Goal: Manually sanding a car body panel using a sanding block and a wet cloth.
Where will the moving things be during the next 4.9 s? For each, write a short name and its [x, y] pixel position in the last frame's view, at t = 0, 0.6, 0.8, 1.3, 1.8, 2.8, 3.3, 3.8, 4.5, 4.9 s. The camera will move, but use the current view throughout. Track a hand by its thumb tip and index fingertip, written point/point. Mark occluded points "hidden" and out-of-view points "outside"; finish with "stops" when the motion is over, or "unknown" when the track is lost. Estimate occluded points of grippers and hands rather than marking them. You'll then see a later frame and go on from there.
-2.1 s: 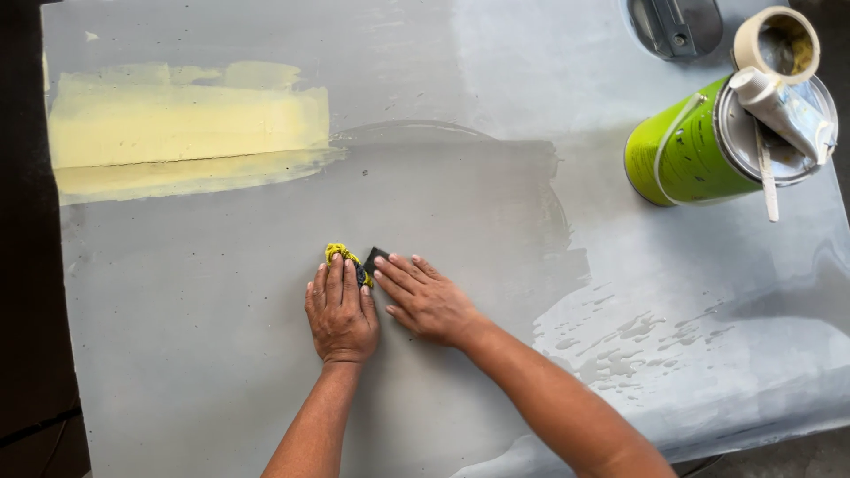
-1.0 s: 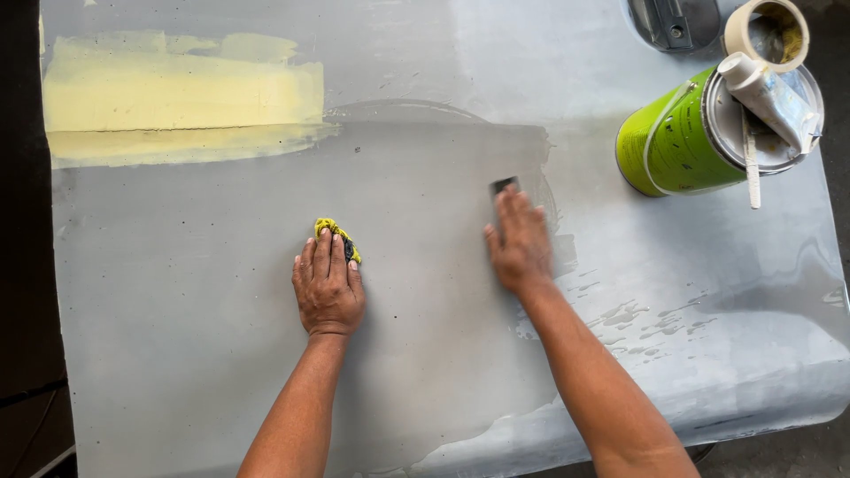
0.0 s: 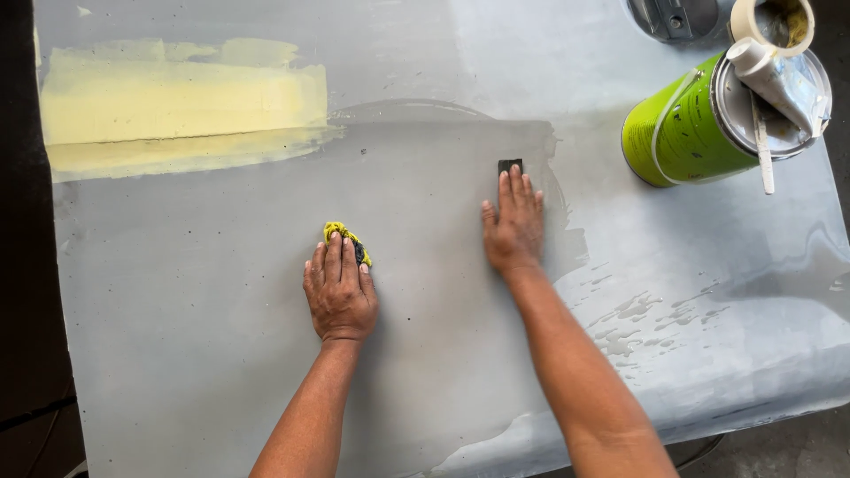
black sanding block: [510, 171] [384, 210] [495, 139] [520, 134] [491, 132] [537, 186] [520, 222] [513, 259] [418, 357] [400, 372]
yellow and gray cloth: [347, 244] [344, 239] [341, 240] [342, 236] [343, 237] [339, 246] [336, 252] [333, 249] [340, 251] [360, 262]
left hand: [361, 266]/[344, 238] [357, 263]/[341, 236] [357, 264]/[341, 237] [359, 260]/[342, 233] [357, 261]/[342, 234] [354, 269]/[338, 243] [351, 272]/[333, 245] [349, 270]/[332, 244] [355, 274]/[340, 247] [372, 286]/[357, 257]
right hand: [481, 209]/[496, 175] [389, 256]/[383, 217] [471, 176]/[485, 144] [484, 155]/[519, 132] [466, 169]/[489, 134] [504, 216]/[532, 187] [485, 264]/[512, 228] [481, 305]/[508, 265] [423, 413]/[422, 363] [408, 431]/[410, 377]

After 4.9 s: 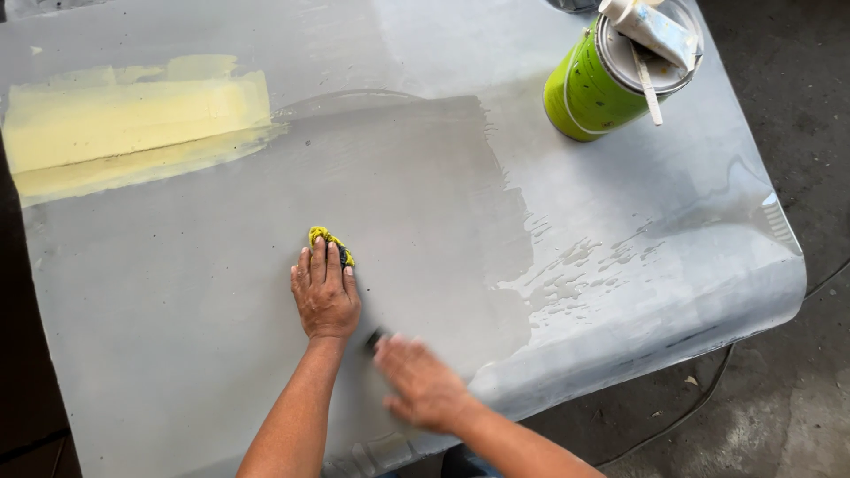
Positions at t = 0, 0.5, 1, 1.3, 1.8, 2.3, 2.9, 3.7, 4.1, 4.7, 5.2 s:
black sanding block: [377, 344] [354, 363] [371, 354] [559, 276] [564, 292] [498, 299] [533, 274] [546, 272] [466, 251] [466, 285] [365, 279]
yellow and gray cloth: [331, 247] [333, 259] [322, 302] [316, 309] [313, 319] [312, 325] [319, 320] [412, 175] [395, 220] [504, 200] [205, 377]
left hand: [344, 267]/[328, 243] [347, 284]/[332, 258] [335, 327]/[320, 300] [332, 335]/[315, 309] [329, 342]/[310, 319] [330, 345]/[312, 321] [337, 339]/[317, 315] [425, 200]/[409, 168] [395, 247]/[388, 216] [497, 226]/[513, 202] [236, 394]/[209, 374]
right hand: [389, 397]/[386, 347] [364, 426]/[358, 373] [375, 412]/[372, 362] [516, 314]/[539, 278] [543, 323]/[562, 292] [482, 343]/[497, 302] [507, 309]/[530, 274] [550, 296]/[549, 274] [481, 273]/[469, 255] [483, 312]/[474, 291] [374, 299]/[364, 280]

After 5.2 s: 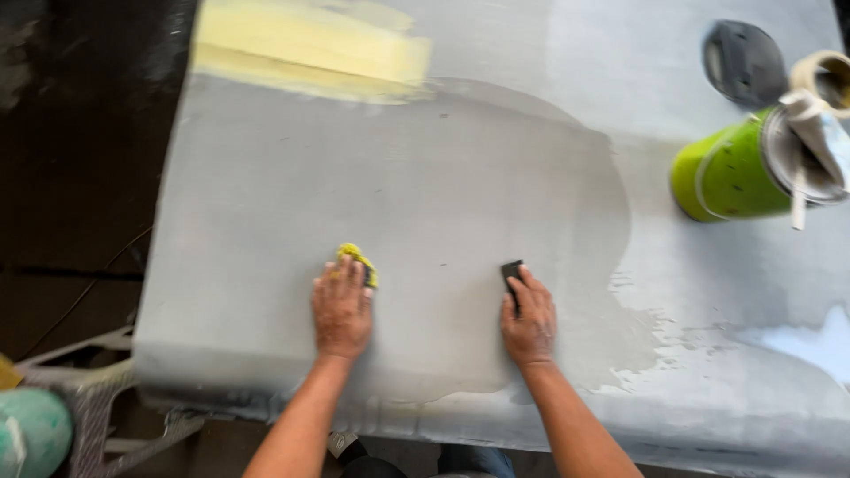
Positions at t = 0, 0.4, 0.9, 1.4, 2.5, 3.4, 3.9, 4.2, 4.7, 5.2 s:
black sanding block: [514, 279] [298, 278] [140, 322] [98, 333] [118, 364] [132, 350] [144, 340] [135, 341] [117, 342] [152, 267]
yellow and gray cloth: [357, 264] [243, 288] [87, 307] [69, 375] [127, 341] [21, 322] [154, 308] [73, 327] [159, 333] [188, 249]
left hand: [368, 292]/[360, 264] [251, 303]/[242, 286] [91, 318]/[88, 295] [54, 374]/[55, 377] [109, 366]/[124, 365] [128, 343]/[140, 346] [136, 338]/[143, 345] [133, 338]/[144, 332] [115, 339]/[125, 348] [139, 259]/[152, 261]
right hand: [510, 297]/[513, 278] [302, 293]/[296, 278] [117, 302]/[118, 290] [96, 334]/[98, 325] [141, 330]/[129, 328] [21, 311]/[34, 307] [138, 298]/[151, 294] [63, 305]/[77, 304] [152, 307]/[161, 311] [192, 233]/[197, 228]

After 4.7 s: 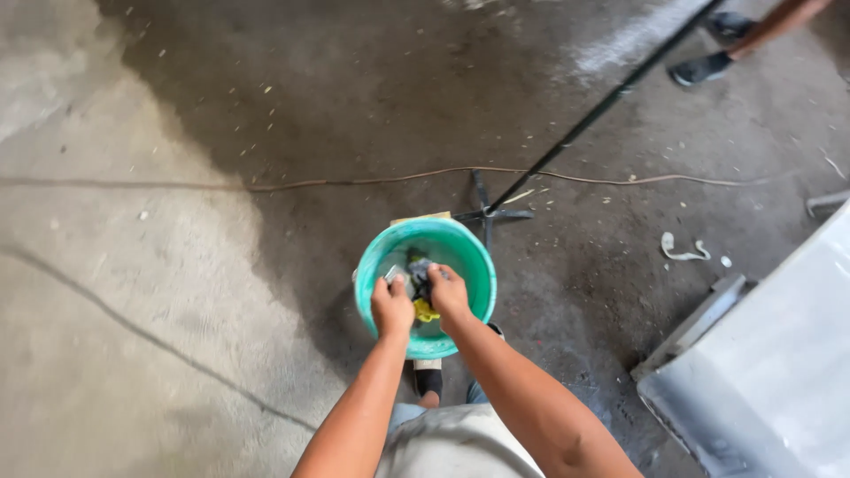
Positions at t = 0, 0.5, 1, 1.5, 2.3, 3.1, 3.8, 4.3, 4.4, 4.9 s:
black sanding block: [396, 278] [533, 280] [671, 361] [712, 374] [738, 375] outside [734, 456] outside outside outside
yellow and gray cloth: [422, 288] [592, 301] [773, 401] [768, 429] [723, 433] outside outside outside stops
left hand: [399, 276]/[396, 285] [530, 267]/[534, 273] [679, 354]/[675, 358] [725, 374]/[719, 349] [747, 375]/[748, 359] outside/[770, 464] [724, 466]/[734, 452] outside outside outside
right hand: [435, 264]/[430, 265] [613, 295]/[607, 284] [776, 405]/[820, 421] [730, 421]/[763, 397] [690, 421]/[724, 406] outside outside outside stops

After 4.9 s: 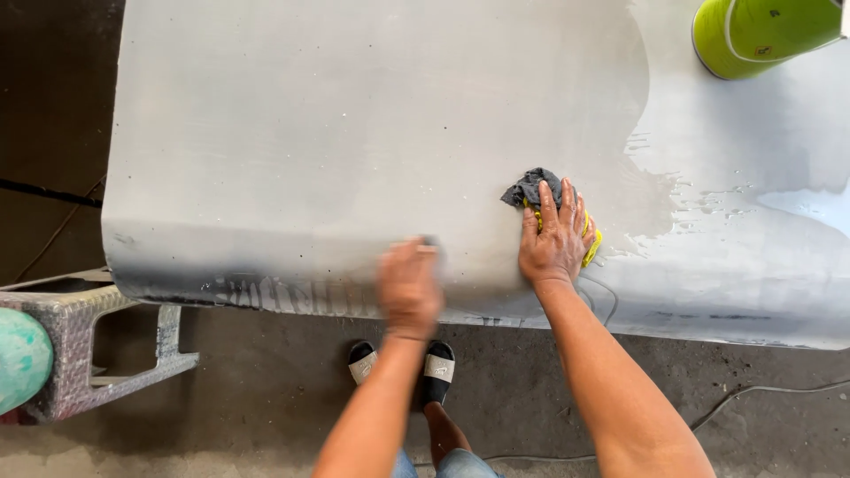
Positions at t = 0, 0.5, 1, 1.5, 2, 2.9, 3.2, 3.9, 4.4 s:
black sanding block: [428, 247] [482, 257] [477, 264] [498, 264] [513, 262] [457, 261] [359, 258] [428, 256] [421, 247]
yellow and gray cloth: [549, 208] [548, 209] [550, 210] [554, 210] [551, 209] [553, 208] [553, 207] [551, 215] [450, 193]
left hand: [418, 266]/[417, 247] [476, 276]/[485, 259] [464, 285]/[478, 267] [483, 278]/[488, 263] [488, 275]/[499, 260] [446, 280]/[455, 263] [384, 272]/[379, 263] [425, 272]/[426, 259] [400, 261]/[401, 246]
right hand: [528, 212]/[544, 182] [529, 214]/[544, 185] [528, 214]/[542, 186] [530, 216]/[544, 187] [529, 215]/[543, 185] [531, 213]/[545, 183] [531, 211]/[545, 183] [522, 213]/[540, 187] [428, 193]/[436, 167]

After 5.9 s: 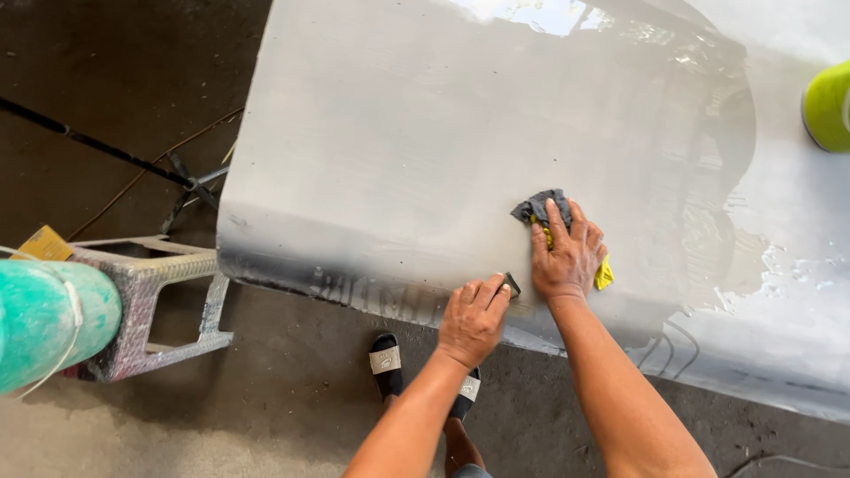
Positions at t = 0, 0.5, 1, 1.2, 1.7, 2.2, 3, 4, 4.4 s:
black sanding block: [507, 285] [507, 284] [503, 278] [362, 242] [363, 241] [316, 234] [416, 272] [358, 259] [319, 237]
yellow and gray cloth: [558, 231] [555, 233] [550, 237] [551, 236] [551, 238] [498, 226] [495, 229] [486, 227] [488, 228]
left hand: [494, 301]/[498, 286] [497, 296]/[500, 284] [496, 292]/[495, 280] [364, 252]/[359, 242] [367, 254]/[359, 241] [339, 250]/[332, 236] [411, 281]/[413, 270] [354, 266]/[354, 257] [325, 254]/[319, 240]
right hand: [535, 230]/[548, 205] [533, 232]/[544, 207] [527, 234]/[538, 210] [528, 233]/[541, 209] [527, 236]/[540, 212] [472, 238]/[478, 206] stops

